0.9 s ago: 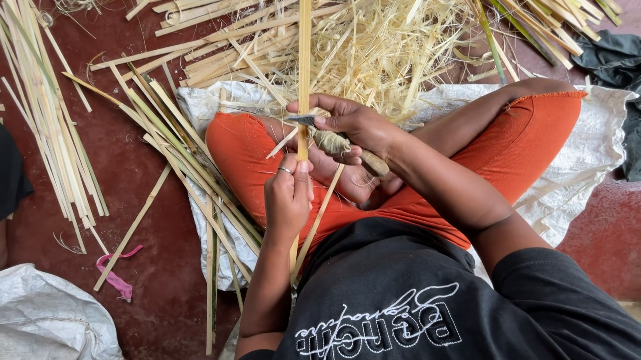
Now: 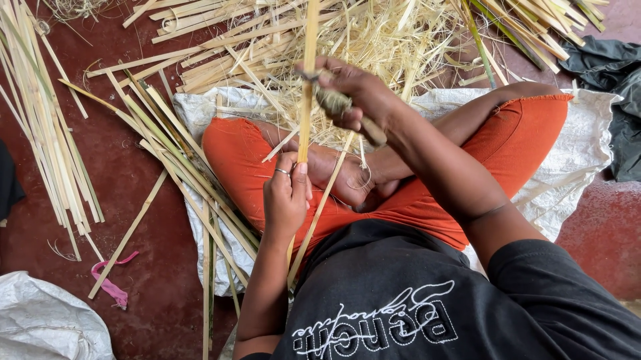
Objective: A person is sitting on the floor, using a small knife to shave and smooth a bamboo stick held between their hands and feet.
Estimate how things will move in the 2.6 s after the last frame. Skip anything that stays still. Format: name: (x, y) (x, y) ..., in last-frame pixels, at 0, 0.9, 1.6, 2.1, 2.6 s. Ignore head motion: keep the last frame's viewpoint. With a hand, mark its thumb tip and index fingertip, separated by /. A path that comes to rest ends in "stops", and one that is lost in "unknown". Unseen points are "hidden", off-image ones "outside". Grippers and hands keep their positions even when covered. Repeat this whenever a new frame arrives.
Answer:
small knife with cord-wrapped wooden handle: (339, 105) (367, 36) (324, 154) (339, 113) (343, 97)
long flat bamboo strip: (304, 135) (315, 138) (290, 119) (309, 128) (314, 129)
left hand: (303, 165)/(308, 167) (311, 171)/(317, 177) (290, 141)/(301, 143) (310, 151)/(313, 159) (314, 148)/(317, 153)
right hand: (320, 84)/(305, 77) (358, 10)/(353, 13) (305, 132)/(288, 122) (323, 95)/(314, 85) (331, 81)/(315, 63)

